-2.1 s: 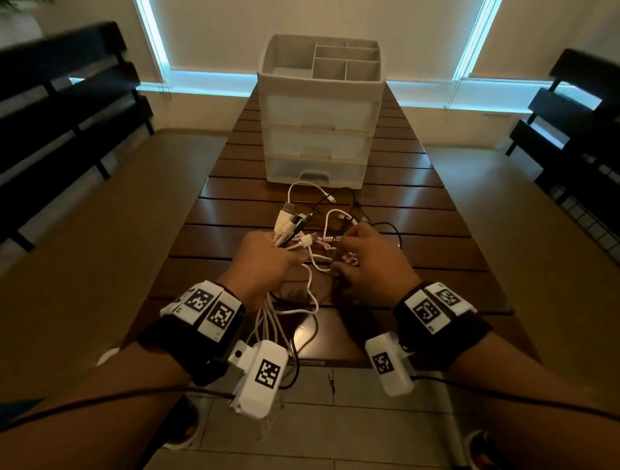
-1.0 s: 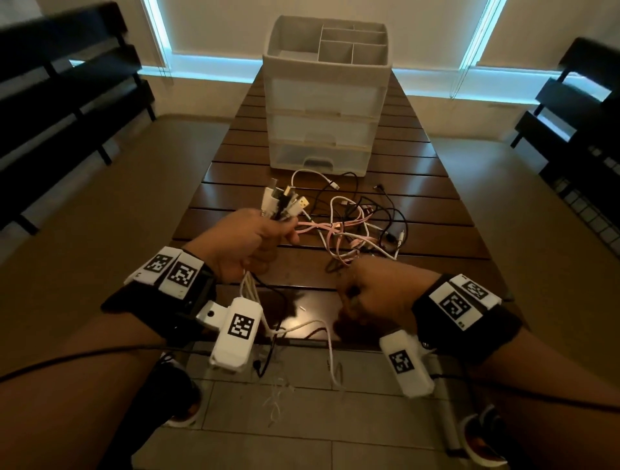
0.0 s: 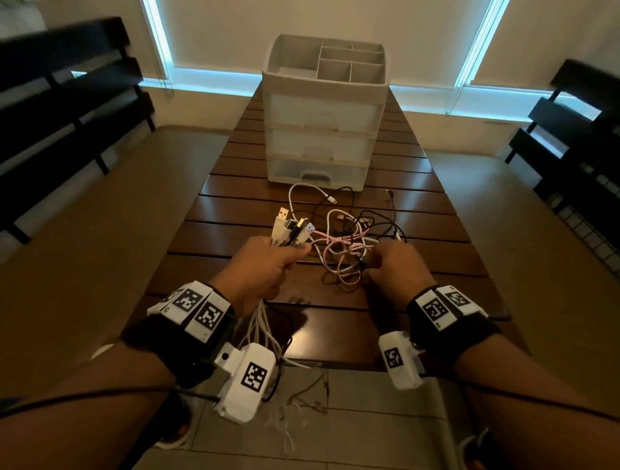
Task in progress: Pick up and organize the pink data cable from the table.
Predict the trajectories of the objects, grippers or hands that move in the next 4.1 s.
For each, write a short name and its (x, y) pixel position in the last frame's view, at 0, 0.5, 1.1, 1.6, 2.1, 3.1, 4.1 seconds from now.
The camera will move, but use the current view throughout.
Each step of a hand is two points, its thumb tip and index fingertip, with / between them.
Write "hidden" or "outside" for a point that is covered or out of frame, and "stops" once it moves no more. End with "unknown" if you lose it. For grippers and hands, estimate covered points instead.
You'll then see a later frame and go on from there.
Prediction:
bundle of USB cables: (290, 232) (290, 232) (309, 229) (299, 223) (291, 224) (286, 227) (277, 229)
white data cable: (292, 199) (292, 199) (292, 199) (292, 199) (292, 199) (292, 199) (318, 236)
black data cable: (382, 223) (380, 218) (334, 245) (375, 232) (378, 236) (326, 277) (312, 246)
thin black cable: (347, 194) (347, 194) (347, 194) (347, 194) (347, 194) (347, 194) (386, 210)
left hand: (309, 246)/(295, 260) (310, 244)/(300, 259) (335, 257)/(331, 248) (319, 228)/(324, 239) (303, 218)/(312, 249) (312, 246)/(307, 249) (280, 253)/(279, 237)
right hand: (365, 272)/(366, 265) (364, 257)/(363, 256) (331, 229)/(332, 236) (320, 266)/(317, 262) (308, 272)/(308, 273) (339, 271)/(332, 269) (343, 251)/(336, 253)

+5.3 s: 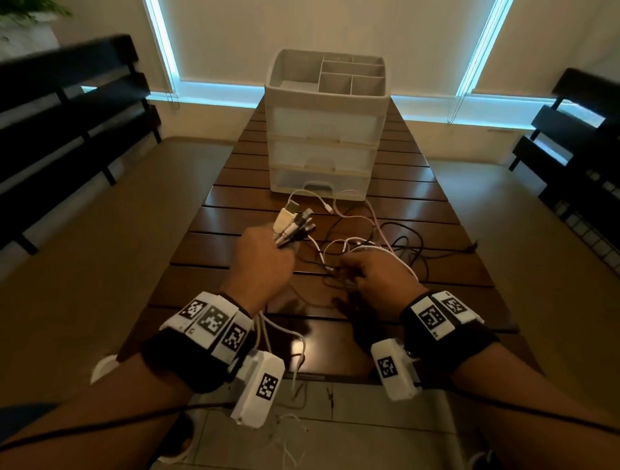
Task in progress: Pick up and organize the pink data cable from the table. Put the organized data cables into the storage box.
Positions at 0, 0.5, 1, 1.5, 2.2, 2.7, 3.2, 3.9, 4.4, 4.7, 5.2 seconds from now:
bundle of USB cables: (291, 227) (279, 216) (314, 248) (309, 234) (274, 222) (311, 244) (321, 245) (302, 229) (314, 243) (292, 217) (319, 242)
pink data cable: (376, 228) (345, 221) (340, 224) (344, 233) (344, 238) (346, 231) (351, 231) (361, 233) (358, 235) (366, 236) (369, 236)
white data cable: (322, 256) (314, 272) (364, 239) (365, 240) (321, 257) (363, 230) (361, 243) (359, 247) (361, 237) (351, 244) (357, 241)
black data cable: (329, 252) (316, 256) (322, 280) (323, 260) (302, 248) (323, 276) (318, 272) (331, 261) (231, 281) (327, 253) (215, 280)
thin black cable: (402, 228) (392, 225) (383, 225) (382, 226) (378, 226) (382, 226) (372, 227) (374, 226) (375, 226) (381, 224) (357, 220)
left hand: (295, 239)/(296, 243) (291, 235)/(289, 235) (317, 263)/(315, 273) (311, 245)/(315, 247) (265, 236)/(271, 231) (318, 263)/(322, 261) (315, 261)/(321, 263) (307, 247)/(309, 249) (317, 262)/(316, 255) (299, 234)/(300, 237) (311, 257)/(323, 254)
right hand: (346, 276)/(331, 274) (336, 284)/(331, 276) (336, 267)/(321, 267) (332, 283)/(322, 268) (343, 273)/(330, 263) (334, 274)/(330, 262) (339, 274)/(323, 266) (331, 270)/(329, 266) (338, 255)/(331, 264) (335, 280)/(334, 276) (330, 265)/(326, 271)

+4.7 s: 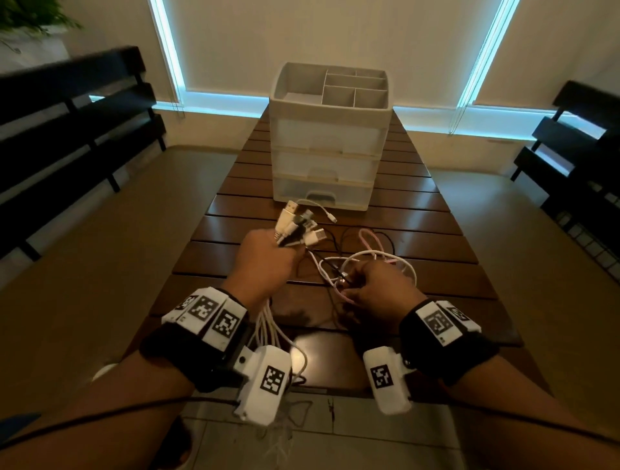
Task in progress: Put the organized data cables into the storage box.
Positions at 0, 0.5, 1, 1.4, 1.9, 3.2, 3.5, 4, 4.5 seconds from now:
bundle of USB cables: (294, 228) (322, 253) (283, 222) (318, 250) (290, 234) (289, 272) (315, 321) (309, 328) (320, 315)
pink data cable: (369, 247) (372, 247) (344, 275) (342, 285) (340, 273) (328, 268) (332, 276) (333, 281) (374, 282)
white data cable: (354, 256) (360, 253) (332, 262) (357, 252) (336, 254) (315, 273) (318, 278) (320, 287) (315, 274)
black data cable: (329, 264) (217, 291) (188, 256) (231, 258) (273, 310) (304, 311) (326, 399) (268, 452) (311, 459)
thin black cable: (384, 236) (360, 233) (332, 240) (332, 238) (333, 236) (329, 237) (336, 241) (337, 246) (343, 246)
left hand: (302, 245)/(303, 248) (314, 268)/(325, 265) (283, 235)/(287, 239) (314, 266)/(313, 272) (292, 252)/(294, 254) (290, 305)/(284, 305) (320, 364)/(311, 362) (307, 363)/(302, 367) (334, 349)/(324, 362)
right hand: (337, 291)/(336, 287) (333, 276)/(329, 282) (339, 267)/(335, 267) (336, 278)/(333, 275) (346, 278)/(333, 261) (342, 281)/(338, 282) (342, 287)/(337, 291) (343, 297)/(338, 301) (338, 326)/(324, 325)

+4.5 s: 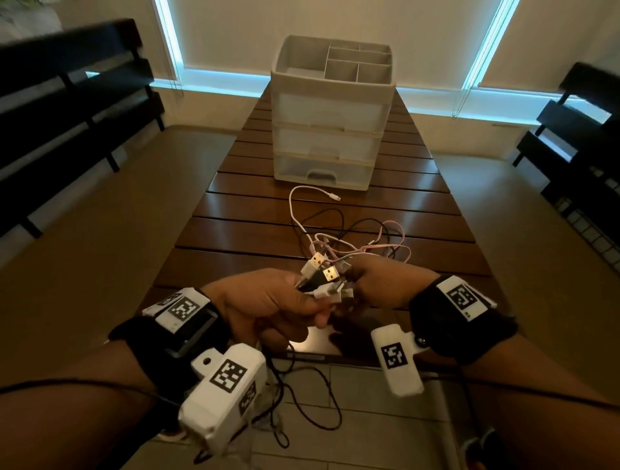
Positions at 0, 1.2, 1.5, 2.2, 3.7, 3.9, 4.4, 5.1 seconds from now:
bundle of USB cables: (321, 279) (295, 228) (297, 231) (301, 233) (300, 227) (284, 220) (287, 206) (288, 213)
pink data cable: (373, 248) (345, 256) (346, 250) (357, 250) (324, 256) (323, 258) (319, 264) (333, 253)
white data cable: (316, 240) (344, 248) (348, 244) (351, 247) (344, 235) (341, 245) (339, 221) (341, 213)
black data cable: (310, 407) (277, 420) (264, 423) (272, 420) hidden hidden hidden hidden
thin black cable: (341, 221) (341, 221) (341, 221) (341, 221) (341, 221) (341, 221) (343, 211) (339, 249)
left hand: (333, 310)/(323, 323) (306, 250)/(303, 250) (312, 246)/(306, 255) (319, 246)/(312, 253) (326, 238)/(329, 244) (307, 222)/(315, 230) (309, 208)/(310, 225) (309, 219)/(303, 234)
right hand: (337, 296)/(323, 295) (388, 287)/(376, 272) (380, 277)/(365, 266) (377, 272)/(369, 262) (327, 284)/(319, 265) (328, 286)/(331, 286) (336, 274)/(326, 270) (373, 238)/(358, 232)

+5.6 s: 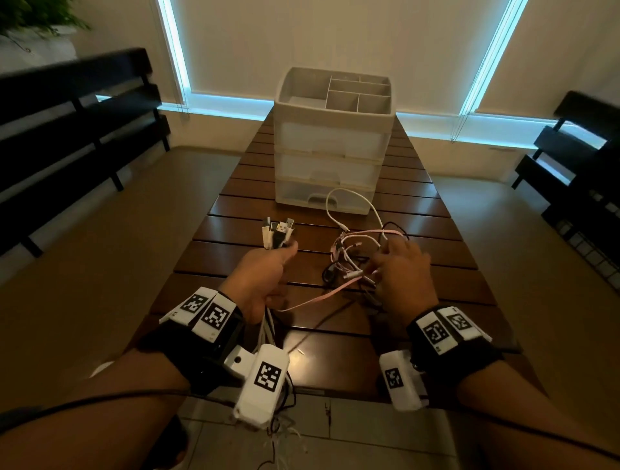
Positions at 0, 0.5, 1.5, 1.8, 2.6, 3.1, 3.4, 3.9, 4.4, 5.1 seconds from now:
bundle of USB cables: (276, 236) (261, 223) (256, 229) (272, 235) (315, 261) (318, 259) (279, 223) (289, 231) (290, 229) (260, 208)
pink data cable: (341, 286) (323, 289) (316, 266) (307, 280) (313, 281) (339, 299) (317, 262) (324, 285) (315, 270) (301, 261)
white data cable: (351, 235) (364, 236) (376, 232) (379, 234) (376, 235) stops
thin black cable: (337, 266) (398, 244) (369, 242) (396, 254) (391, 257) (387, 257) (357, 248) (350, 238) (352, 243) (364, 248)
left hand: (300, 244)/(295, 257) (283, 228)/(281, 240) (270, 254)/(268, 253) (276, 264)/(278, 256) (307, 277)/(310, 282) (326, 273)/(323, 280) (294, 240)/(291, 248) (291, 251)/(299, 249) (302, 252)/(302, 250) (278, 228)/(276, 237)
right hand: (365, 280)/(363, 269) (339, 293)/(336, 287) (354, 282)/(345, 272) (343, 293)/(329, 274) (323, 291)/(322, 289) (343, 284)/(322, 285) (345, 288)/(335, 281) (348, 286)/(333, 277) (326, 281)/(333, 281) (317, 295)/(315, 274)

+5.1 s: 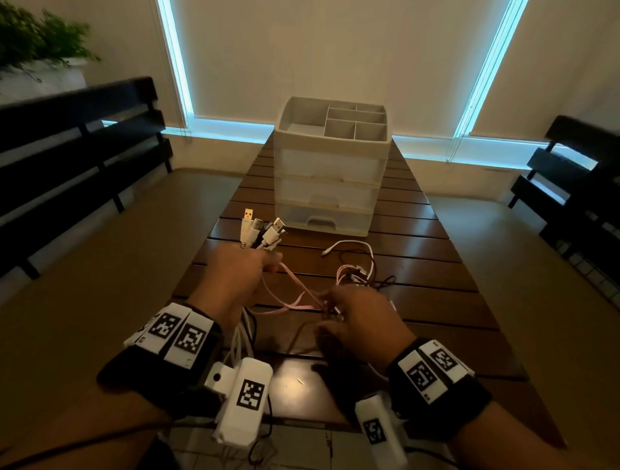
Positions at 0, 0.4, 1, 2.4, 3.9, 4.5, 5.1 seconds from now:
bundle of USB cables: (260, 235) (294, 258) (267, 243) (315, 278) (274, 249) (312, 274) (315, 282)
pink data cable: (300, 287) (307, 309) (301, 278) (295, 366) (310, 286) (331, 306) (332, 314)
white data cable: (371, 262) (369, 260) (367, 265) (364, 260) (339, 288) (358, 257) (352, 259)
thin black cable: (363, 273) (362, 272) (315, 273) (336, 256) (320, 273) (331, 256) (330, 258)
left hand: (277, 254)/(275, 263) (289, 273)/(293, 278) (281, 260)/(278, 263) (314, 293)/(319, 295) (292, 266)/(287, 273) (327, 298)/(315, 310) (318, 317)/(310, 316)
right hand: (317, 322)/(314, 300) (344, 320)/(327, 320) (353, 309)/(348, 299) (336, 309)/(328, 323) (358, 324)/(359, 318) (335, 307)/(346, 317) (346, 302)/(355, 319)

